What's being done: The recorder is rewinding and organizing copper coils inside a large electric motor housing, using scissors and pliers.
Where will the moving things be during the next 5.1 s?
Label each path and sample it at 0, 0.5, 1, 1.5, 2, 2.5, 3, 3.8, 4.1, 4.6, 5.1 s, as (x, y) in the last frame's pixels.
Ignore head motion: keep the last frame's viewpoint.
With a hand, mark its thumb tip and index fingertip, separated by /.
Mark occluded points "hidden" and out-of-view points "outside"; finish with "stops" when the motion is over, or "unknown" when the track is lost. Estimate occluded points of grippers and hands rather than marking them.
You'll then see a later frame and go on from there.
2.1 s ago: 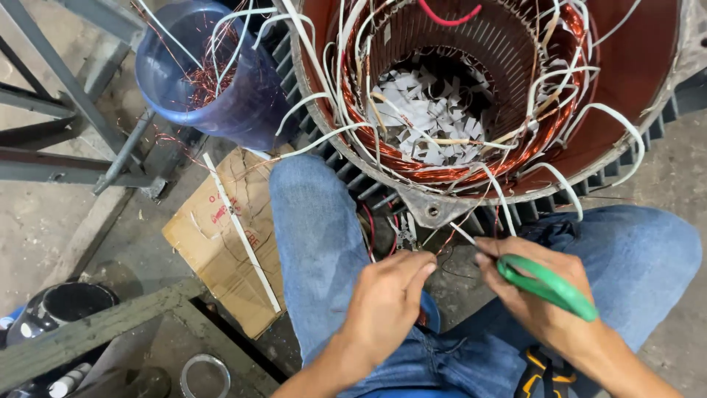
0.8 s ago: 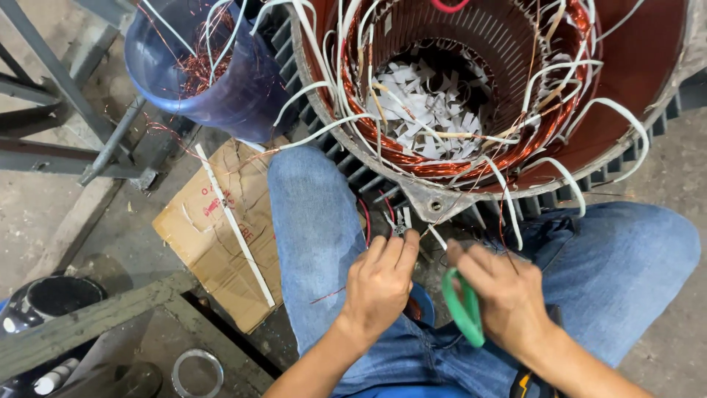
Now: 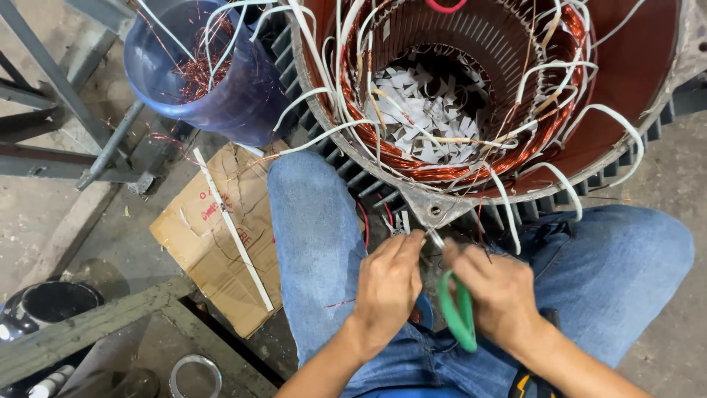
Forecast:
green-handled scissors: (453, 285) (524, 249) (460, 287) (483, 257) (531, 259) (522, 257) (455, 285) (526, 249) (518, 243) (517, 239) (494, 301)
bunch of thin copper wire strands: (428, 232) (448, 232) (429, 228) (432, 234) (466, 249) (465, 247) (423, 226) (456, 234) (458, 238) (456, 243) (442, 242)
left hand: (414, 255)/(423, 235) (426, 254)/(441, 249) (414, 246)/(425, 240) (418, 253)/(419, 238) (447, 303)/(470, 273) (458, 282)/(464, 271) (402, 229)/(414, 229) (431, 253)/(443, 250) (439, 278)/(431, 266) (436, 277)/(450, 252) (423, 250)/(430, 244)
right hand: (454, 262)/(458, 254) (474, 237)/(486, 231) (461, 256)/(449, 241) (464, 243)/(463, 234) (492, 235)/(484, 200) (478, 237)/(469, 206) (459, 262)/(451, 240) (484, 236)/(477, 194) (476, 224)/(471, 189) (474, 233)/(466, 198) (484, 268)/(476, 243)

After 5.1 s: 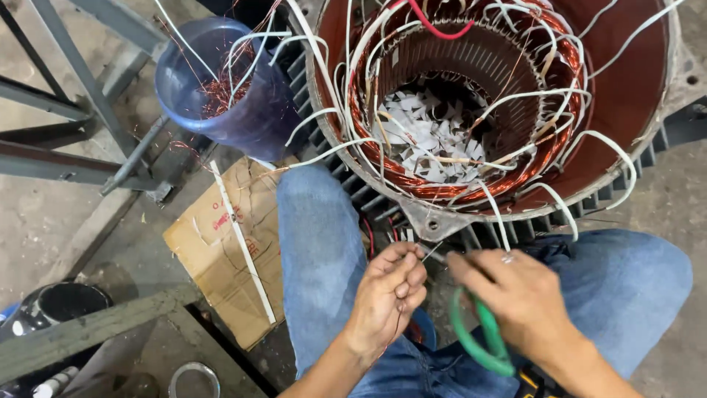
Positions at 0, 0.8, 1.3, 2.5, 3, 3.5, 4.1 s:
green-handled scissors: (475, 310) (469, 275) (477, 260) (514, 247) (493, 277) (462, 271) (473, 254)
bunch of thin copper wire strands: (431, 252) (425, 242) (425, 240) (466, 251) (419, 225) (423, 233) (426, 233)
left hand: (413, 260)/(419, 253) (415, 256)/(422, 255) (413, 260)/(421, 257) (464, 302)/(465, 288) (384, 232)/(398, 235) (394, 239)/(409, 239) (393, 237)/(406, 238)
right hand: (467, 278)/(460, 253) (457, 262)/(451, 257) (457, 260)/(454, 253) (479, 245)/(461, 218) (469, 265)/(471, 246) (457, 264)/(452, 242) (458, 251)/(460, 247)

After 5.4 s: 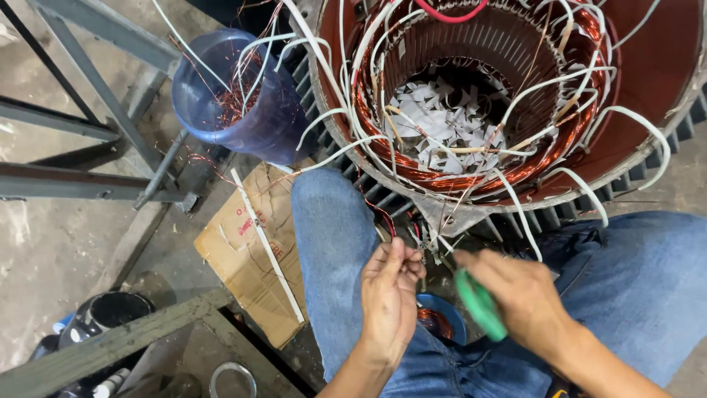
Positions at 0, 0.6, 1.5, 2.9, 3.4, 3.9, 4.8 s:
green-handled scissors: (471, 287) (472, 273) (506, 242) (508, 247) (558, 219) (655, 193) (581, 274)
bunch of thin copper wire strands: (428, 245) (427, 242) (456, 241) (428, 228) (445, 230) (464, 229) (469, 128)
left hand: (394, 244)/(405, 250) (397, 247)/(409, 257) (447, 280)/(461, 268) (406, 240)/(423, 240) (421, 246)/(436, 240) (440, 258)/(450, 241) (445, 177)/(431, 154)
right hand: (468, 277)/(458, 250) (467, 269)/(457, 242) (474, 231)/(469, 212) (468, 252)/(476, 247) (504, 247)/(500, 219) (605, 197)/(617, 167) (686, 305)/outside

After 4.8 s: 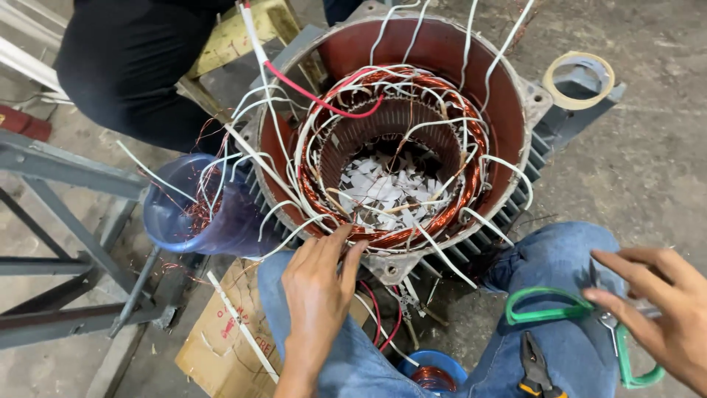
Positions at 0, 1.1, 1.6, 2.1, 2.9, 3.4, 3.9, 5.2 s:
bunch of thin copper wire strands: (370, 201) (399, 74) (411, 58) (380, 70) (374, 43) (363, 59) (361, 69) (366, 89)
left hand: (362, 241)/(347, 226) (350, 94)/(349, 92) (414, 58)/(418, 65) (404, 66)/(409, 73) (406, 46)/(412, 47) (393, 53)/(397, 55) (394, 64)/(396, 68) (394, 82)/(398, 83)
right hand: (587, 297)/(595, 253) (436, 51)/(430, 45) (433, 55)/(429, 49) (424, 78)/(419, 75) (516, 16)/outside (471, 62)/(460, 65) (439, 116)/(455, 106) (409, 84)/(403, 77)

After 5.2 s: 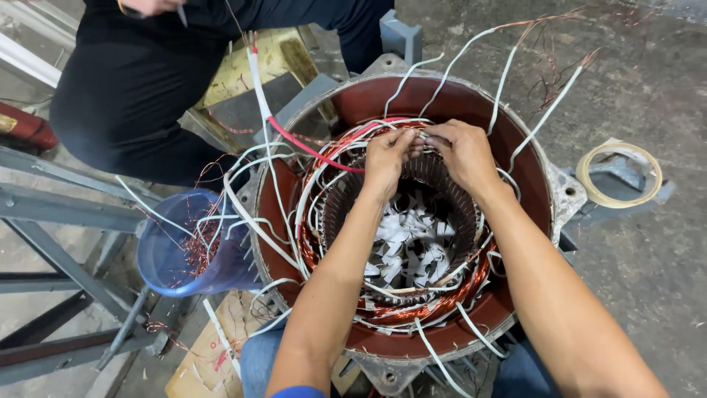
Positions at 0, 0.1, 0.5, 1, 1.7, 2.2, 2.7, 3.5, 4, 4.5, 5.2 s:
bunch of thin copper wire strands: (381, 139) (383, 138) (376, 133) (376, 127) (374, 135) (365, 120) (369, 121) (376, 117) (392, 105) (392, 105) (382, 109)
left hand: (412, 133)/(417, 132) (413, 136)/(416, 134) (419, 135)/(415, 135) (423, 130)/(421, 134) (399, 141)/(404, 130) (391, 125)/(392, 119) (402, 124)/(408, 127) (404, 127)/(415, 134) (402, 119)/(417, 123) (418, 130)/(419, 125) (411, 120)/(412, 123)

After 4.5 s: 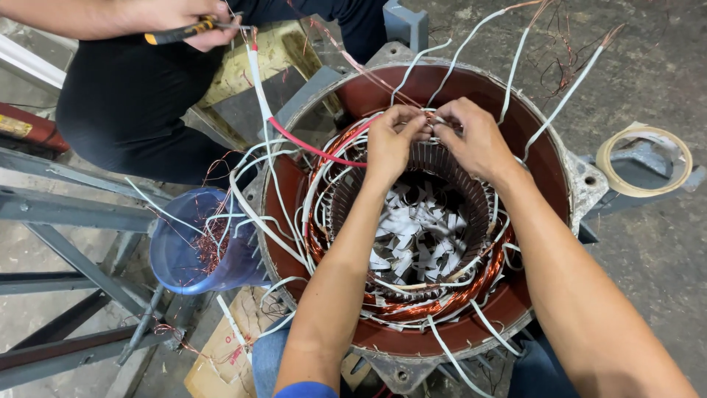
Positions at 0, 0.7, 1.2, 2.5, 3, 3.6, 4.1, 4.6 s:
bunch of thin copper wire strands: (393, 94) (382, 99) (386, 102) (379, 109) (375, 103) (385, 103) (392, 106) (372, 95)
left hand: (421, 119)/(422, 113) (413, 109)/(414, 112) (413, 111)/(407, 116) (402, 110)/(393, 116) (397, 103)/(397, 110) (390, 100)/(397, 95) (397, 104)/(407, 104) (389, 97)/(405, 101)
right hand: (439, 129)/(436, 120) (441, 124)/(437, 116) (438, 128)/(433, 120) (434, 132)/(427, 127) (428, 125)/(420, 120) (426, 129)/(419, 128) (427, 129)/(422, 134) (427, 125)/(419, 121)

